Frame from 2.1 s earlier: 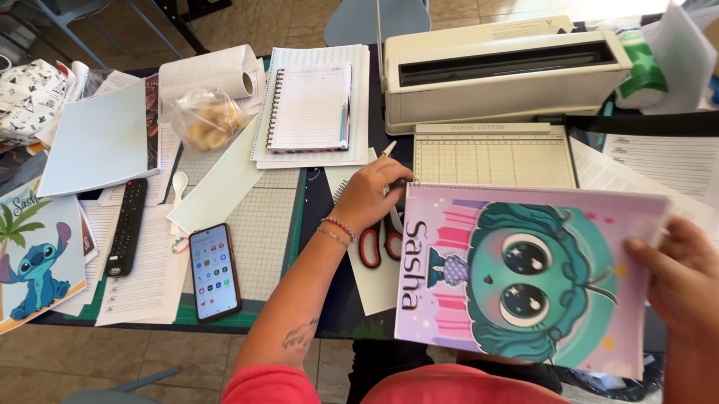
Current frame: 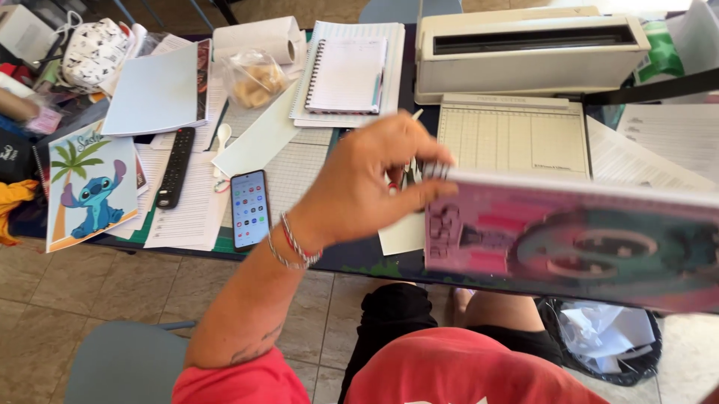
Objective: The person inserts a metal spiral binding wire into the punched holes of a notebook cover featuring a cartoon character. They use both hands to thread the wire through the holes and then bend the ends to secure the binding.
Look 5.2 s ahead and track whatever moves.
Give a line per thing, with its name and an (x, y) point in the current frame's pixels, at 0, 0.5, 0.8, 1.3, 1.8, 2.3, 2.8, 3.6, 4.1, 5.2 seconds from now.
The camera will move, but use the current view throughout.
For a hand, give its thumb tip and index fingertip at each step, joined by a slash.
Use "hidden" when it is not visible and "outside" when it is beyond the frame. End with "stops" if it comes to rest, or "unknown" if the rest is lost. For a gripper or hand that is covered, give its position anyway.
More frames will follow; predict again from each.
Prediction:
purple Sasha cartoon notebook: (579, 241) (592, 201) (599, 197) (601, 202) (555, 215) (558, 221) (603, 234) (529, 277) (532, 274) (578, 228)
black spiral binding coil: (427, 171) (446, 144) (457, 143) (448, 152) (435, 150) (441, 150) (440, 235) (362, 299) (352, 283) (449, 172)
left hand: (453, 192)/(450, 168) (467, 157)/(467, 141) (476, 151)/(475, 137) (467, 161)/(470, 149) (457, 155)/(469, 150) (469, 156)/(469, 159) (469, 248)/(460, 222) (437, 338)/(440, 337) (449, 332)/(449, 313) (462, 183)/(469, 166)

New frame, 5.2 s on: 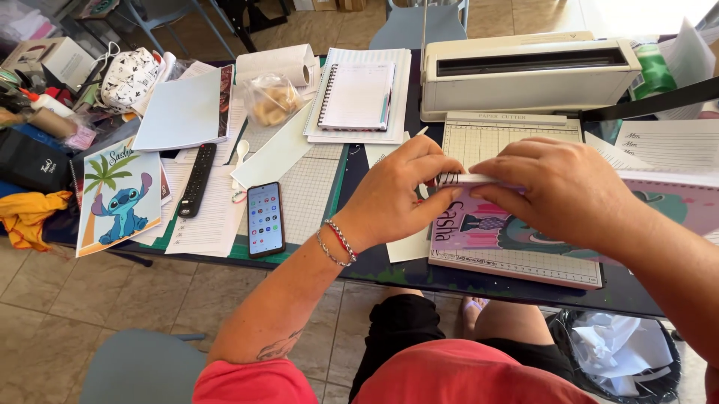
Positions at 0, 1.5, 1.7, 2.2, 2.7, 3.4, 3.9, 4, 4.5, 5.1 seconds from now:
left hand: (456, 189)/(461, 174) (459, 184)/(462, 168) (463, 186)/(463, 170) (459, 191)/(462, 161) (457, 170)/(460, 168) (458, 173)/(459, 174) (457, 177)/(458, 156) (455, 178)/(456, 168) (456, 173)/(457, 170) (458, 169)/(457, 171)

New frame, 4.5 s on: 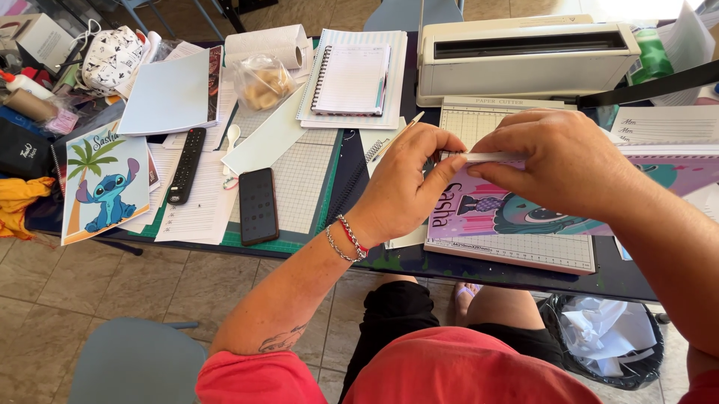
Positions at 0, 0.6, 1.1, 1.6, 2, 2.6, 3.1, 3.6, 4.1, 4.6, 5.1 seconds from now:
purple Sasha cartoon notebook: (556, 211) (557, 215) (554, 217) (555, 218) (555, 214) (556, 211) (549, 206) (540, 209) (546, 204) (554, 200) (557, 197)
left hand: (459, 158)/(460, 154) (461, 153)/(460, 156) (465, 154)/(460, 160) (463, 166)/(461, 159) (461, 169)/(463, 155) (461, 169)/(463, 157) (464, 180)/(454, 138) (471, 179)/(461, 142) (471, 176)/(461, 139) (468, 172)/(462, 132) (469, 165)/(461, 126)
right hand: (475, 169)/(475, 159) (477, 166)/(476, 158) (470, 172)/(475, 159) (474, 173)/(477, 160) (475, 170)/(477, 158) (481, 169)/(481, 156) (484, 170)/(479, 154) (467, 167)/(478, 164) (471, 162)/(479, 160) (475, 151)/(478, 151) (474, 149)/(484, 146)

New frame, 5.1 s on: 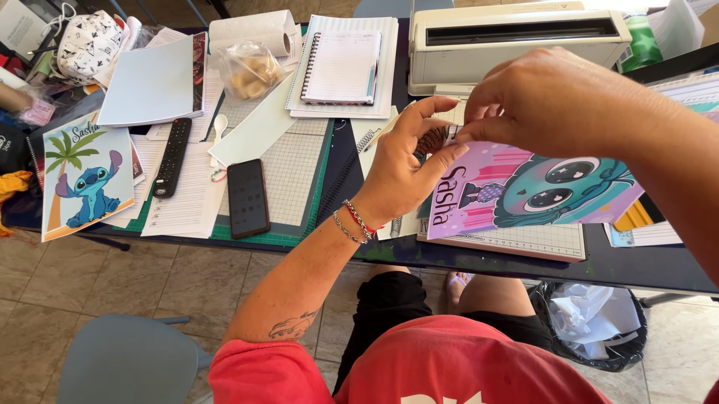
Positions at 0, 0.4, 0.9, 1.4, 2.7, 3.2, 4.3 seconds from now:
purple Sasha cartoon notebook: (550, 180) (549, 185) (563, 174) (562, 163) (482, 211) (494, 212) (508, 178)
black spiral binding coil: (435, 139) (435, 138) (432, 145) (417, 142) (382, 253) (428, 321) hidden
left hand: (463, 149)/(454, 108) (464, 149)/(456, 105) (461, 154)/(461, 126) (451, 148)/(450, 124) (395, 252)/(393, 238) (439, 293)/(436, 272) (435, 178)/(412, 148)
right hand: (467, 132)/(477, 130) (474, 136)/(476, 118) (638, 183)/(651, 137) (610, 167)/(620, 141) (568, 201)/(549, 186) (530, 207)/(554, 186) (569, 171)/(549, 131)

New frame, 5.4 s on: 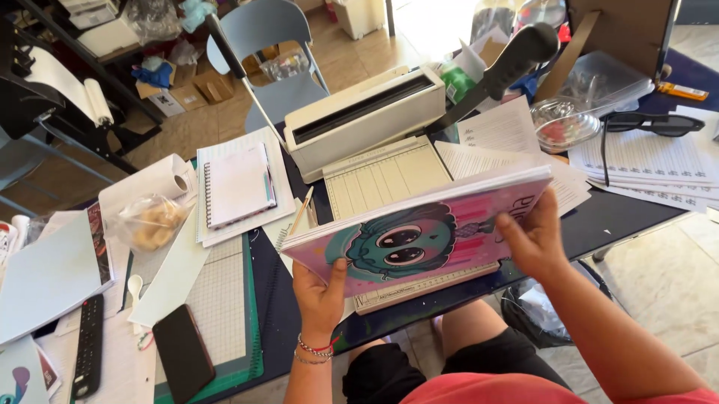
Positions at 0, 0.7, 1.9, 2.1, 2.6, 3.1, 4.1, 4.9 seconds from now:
left hand: (340, 262)/(320, 239) (341, 273)/(313, 249) (341, 272)/(316, 248) (342, 264)/(322, 249) (347, 263)/(336, 252) (476, 305)/(471, 286) (501, 291)/(503, 281) (497, 288)/(499, 277)
right hand: (508, 219)/(523, 191) (507, 230)/(546, 188) (509, 220)/(518, 191) (502, 210)/(505, 186) (469, 220)/(473, 206) (516, 299)/(516, 275) (515, 291)/(513, 289) (514, 289)/(508, 283)

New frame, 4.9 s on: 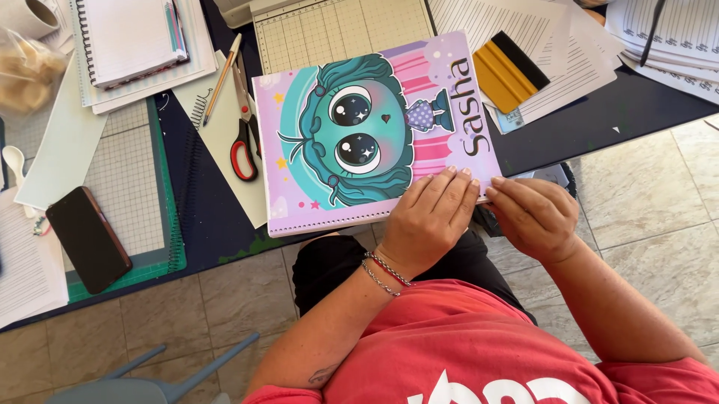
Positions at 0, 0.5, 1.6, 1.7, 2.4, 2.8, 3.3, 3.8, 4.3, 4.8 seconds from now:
black spiral binding coil: (488, 199) (508, 199) (488, 199) (488, 200) (488, 198) stops
left hand: (470, 198)/(476, 184) (470, 198)/(475, 185) (473, 198)/(476, 181) (474, 198)/(476, 181) (473, 199)/(479, 179) (472, 196)/(480, 175) (473, 194)/(482, 173) stops

